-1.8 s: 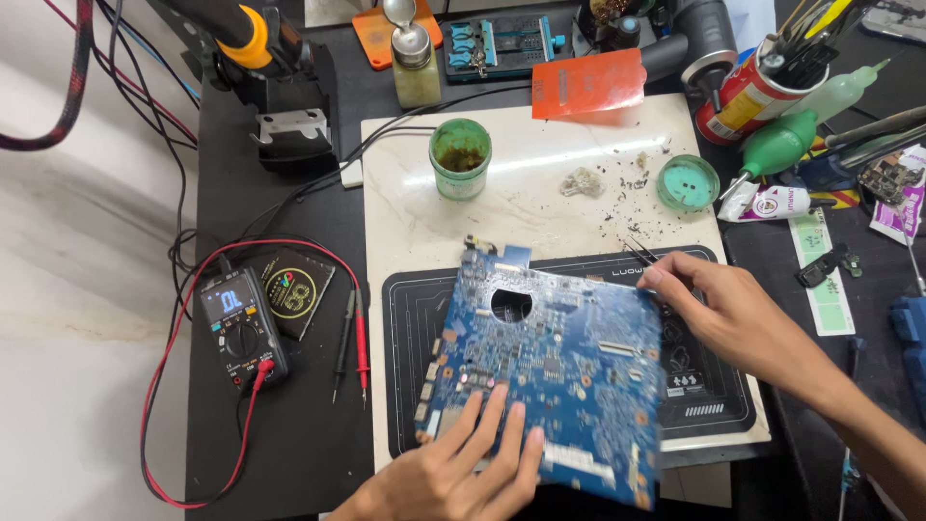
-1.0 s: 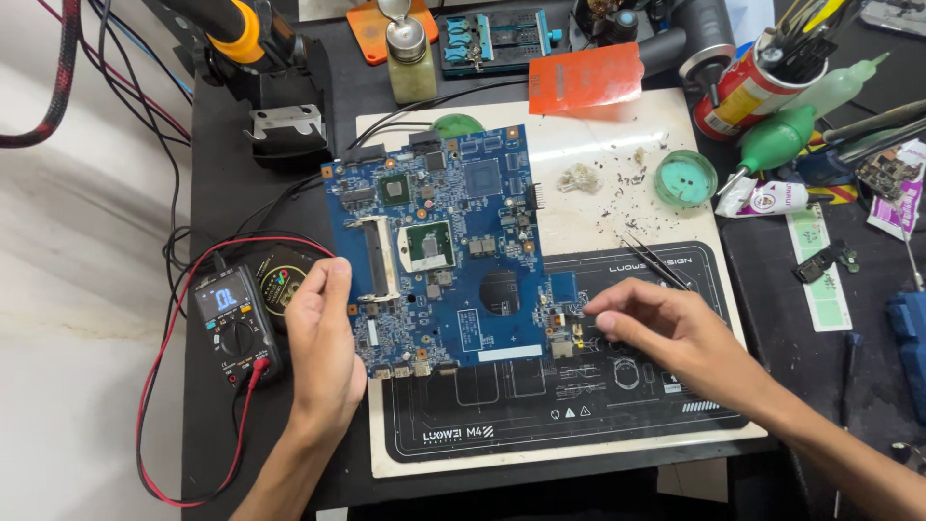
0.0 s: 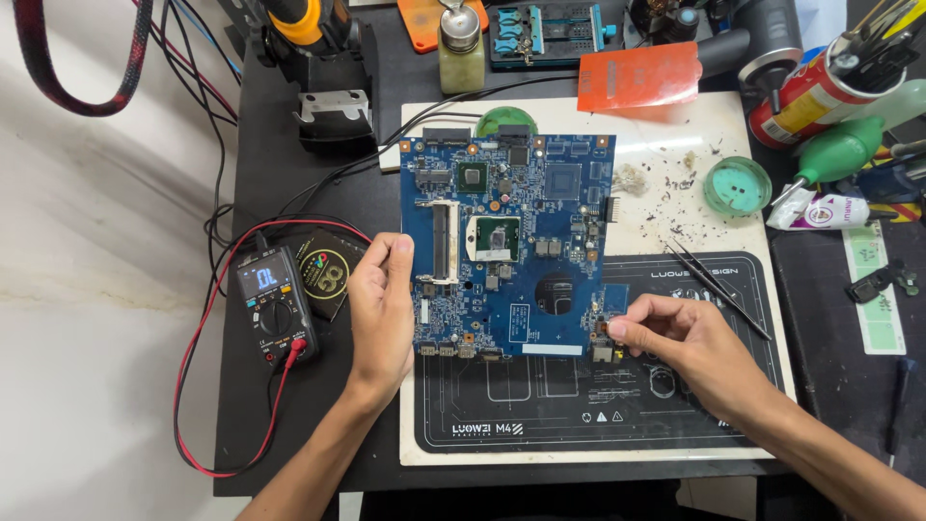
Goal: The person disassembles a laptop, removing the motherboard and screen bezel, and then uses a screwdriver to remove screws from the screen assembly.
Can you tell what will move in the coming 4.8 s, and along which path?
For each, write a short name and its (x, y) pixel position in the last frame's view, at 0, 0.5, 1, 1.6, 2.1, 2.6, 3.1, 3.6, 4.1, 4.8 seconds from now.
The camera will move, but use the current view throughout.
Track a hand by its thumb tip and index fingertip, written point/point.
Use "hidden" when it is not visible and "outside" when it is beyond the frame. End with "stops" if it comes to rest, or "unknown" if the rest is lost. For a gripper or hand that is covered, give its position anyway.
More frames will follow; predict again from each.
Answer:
blue laptop motherboard: (506, 246) (449, 224) (479, 233) (511, 230) (555, 255) (712, 259) (913, 399) (867, 390) outside outside
small power jack connector: (618, 350) (627, 340) (641, 353) (642, 346) (779, 417) outside outside outside outside hidden
left hand: (405, 241)/(427, 258) (338, 219)/(359, 235) (381, 222)/(399, 234) (413, 215)/(428, 233) (464, 217)/(473, 237) (637, 197)/(638, 220) (839, 301)/(845, 314) (817, 295)/(824, 309) outside outside
right hand: (616, 327)/(622, 350) (633, 337)/(629, 345) (654, 353)/(649, 345) (653, 346)/(651, 339) (657, 349)/(647, 331) outside/(923, 424) outside outside outside outside

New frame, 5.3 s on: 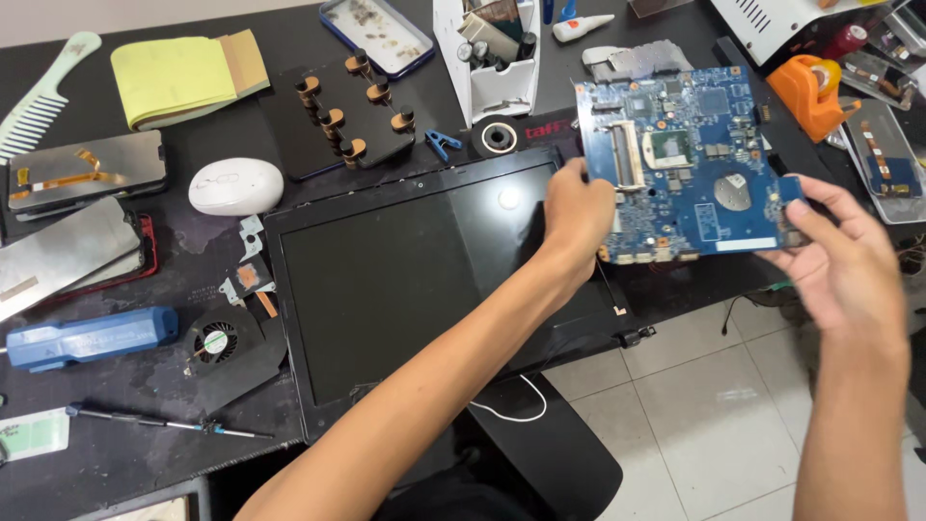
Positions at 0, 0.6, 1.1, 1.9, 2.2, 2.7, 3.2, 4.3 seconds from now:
blue laptop motherboard: (680, 166) (704, 115) (721, 111) hidden hidden hidden hidden hidden
black Acer laptop screen assembly: (441, 282) (441, 282) (441, 282) (441, 282) (441, 282) (351, 336) outside outside
left hand: (597, 187)/(613, 172) (643, 133)/(626, 107) (545, 171)/(562, 141) (231, 392)/(258, 339) (253, 390)/(268, 336) (125, 473)/(155, 425) outside outside
right hand: (799, 210)/(796, 184) (798, 136)/(794, 121) (723, 207)/(718, 194) (635, 271)/(629, 250) (551, 261)/(546, 245) (444, 265)/(440, 250) (377, 357)/(372, 342) outside

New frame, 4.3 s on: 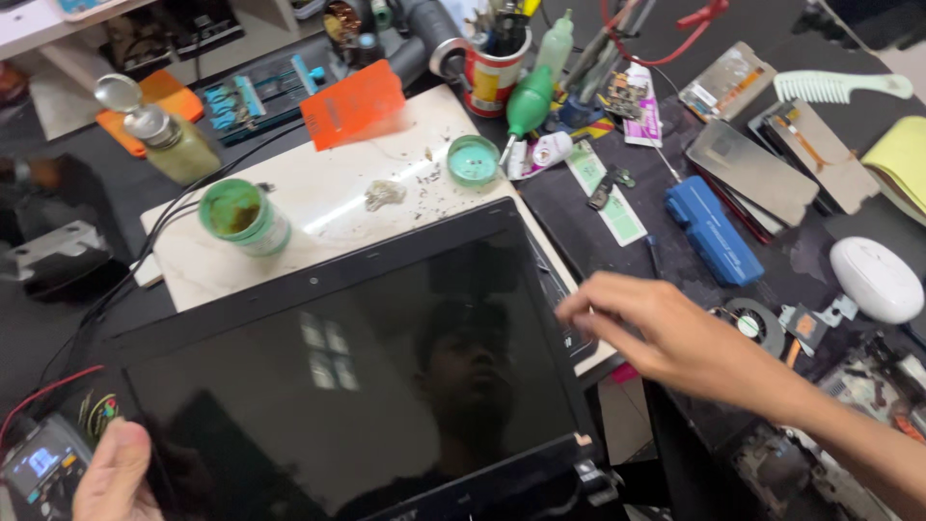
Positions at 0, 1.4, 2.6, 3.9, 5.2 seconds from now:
black Acer laptop screen assembly: (362, 384) (323, 339) (400, 358) (389, 313) (420, 315)
black and blue precision screwdriver: (654, 259) (654, 259) (654, 259) (654, 259) (669, 320)
left hand: (137, 429)/(147, 399) (119, 387)/(142, 393) (205, 365)/(229, 366) (230, 343)/(221, 310) (535, 350)/(542, 317)
right hand: (585, 323)/(573, 320) (533, 45)/(543, 55) (572, 327)/(573, 318) (550, 284)/(543, 269) (658, 301)/(678, 266)

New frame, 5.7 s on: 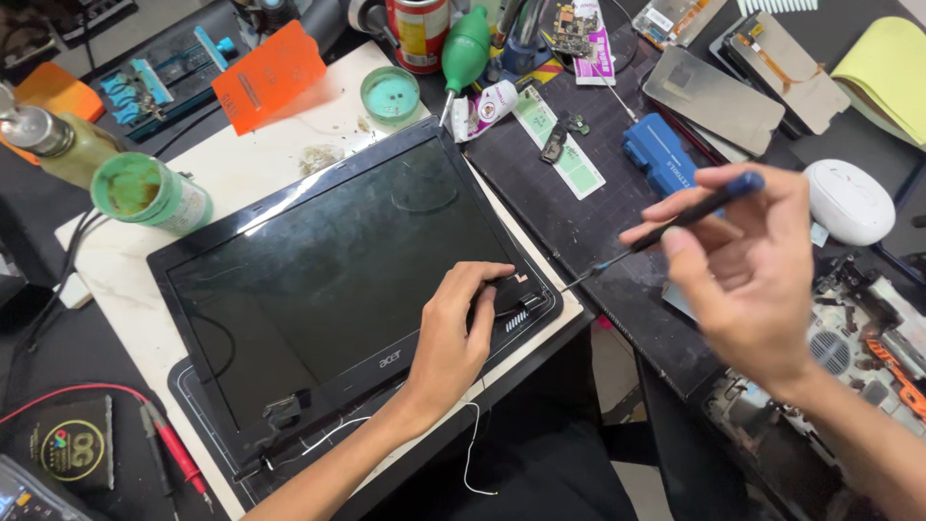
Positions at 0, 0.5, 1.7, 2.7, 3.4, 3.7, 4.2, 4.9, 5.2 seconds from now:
black and blue precision screwdriver: (666, 229) (619, 254) (564, 278) (565, 275) (566, 277) (564, 269) (575, 277) (585, 243) (620, 223)
left hand: (493, 290)/(505, 270) (496, 296)/(504, 271) (529, 295)/(538, 263) (558, 307)/(561, 273) (555, 295)/(549, 272) (556, 299)/(556, 265) (564, 299)/(555, 267) (514, 298)/(515, 278) (520, 281)/(509, 279)
right hand: (674, 239)/(713, 176) (627, 265)/(691, 230) (552, 303)/(587, 269) (575, 293)/(590, 263) (575, 310)/(594, 273) (580, 291)/(597, 257) (584, 309)/(615, 260) (602, 250)/(652, 197) (645, 218)/(715, 166)

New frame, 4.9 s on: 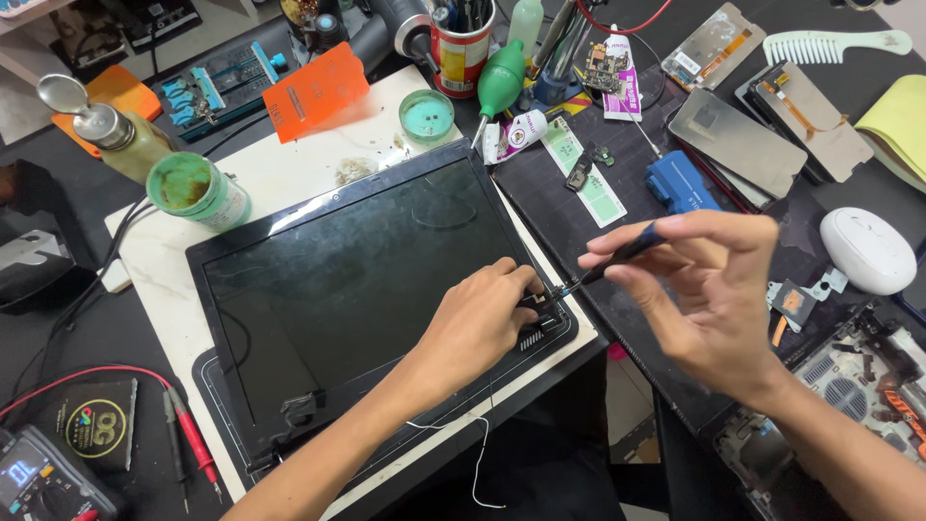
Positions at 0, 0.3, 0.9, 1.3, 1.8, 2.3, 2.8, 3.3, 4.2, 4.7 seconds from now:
black and blue precision screwdriver: (605, 263) (640, 246) (617, 227) (589, 214) (370, 361) (206, 483) (193, 498) outside outside outside
left hand: (531, 314)/(533, 294) (537, 297)/(527, 294) (545, 288)/(518, 280) (494, 290)/(498, 284) (297, 381)/(309, 363) (128, 446)/(148, 424) (138, 498)/(158, 463) outside/(203, 484) outside/(169, 485) outside/(175, 502)
right hand: (621, 271)/(672, 223) (665, 243)/(735, 197) (634, 222)/(699, 172) (601, 207)/(674, 151) (382, 360)/(389, 315) (237, 488)/(192, 473) (231, 506)/(150, 507) outside outside outside

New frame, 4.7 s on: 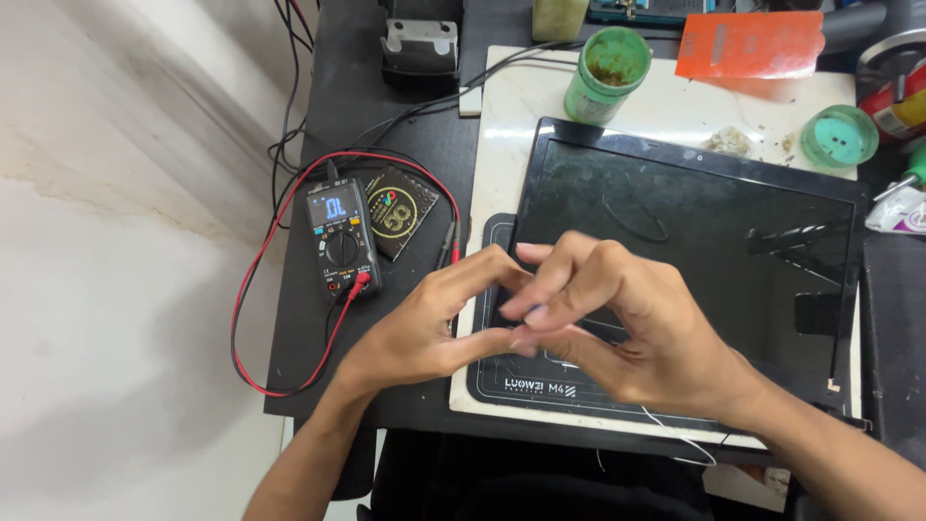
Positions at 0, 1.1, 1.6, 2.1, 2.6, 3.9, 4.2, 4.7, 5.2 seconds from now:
black Acer laptop screen assembly: (683, 263) (683, 263) (683, 263) (683, 263) (683, 263) (678, 254) (658, 254) (641, 265) (717, 192)
black and blue precision screwdriver: (531, 314) (534, 281) (593, 228) (590, 216) (723, 204) outside stops
left hand: (519, 340)/(522, 303) (492, 306)/(499, 286) (497, 297)/(489, 289) (514, 281)/(500, 270) (536, 293)/(508, 262) (517, 185)/(533, 181) (503, 168)/(514, 159) (518, 203)/(521, 173) (511, 183)/(507, 112)
right hand: (524, 346)/(546, 312) (542, 298)/(562, 248) (624, 224)/(699, 163) (612, 216)/(682, 162) (730, 206)/(843, 140) (862, 332)/(863, 309) (898, 318)/(857, 303) (859, 310)/(849, 300) outside

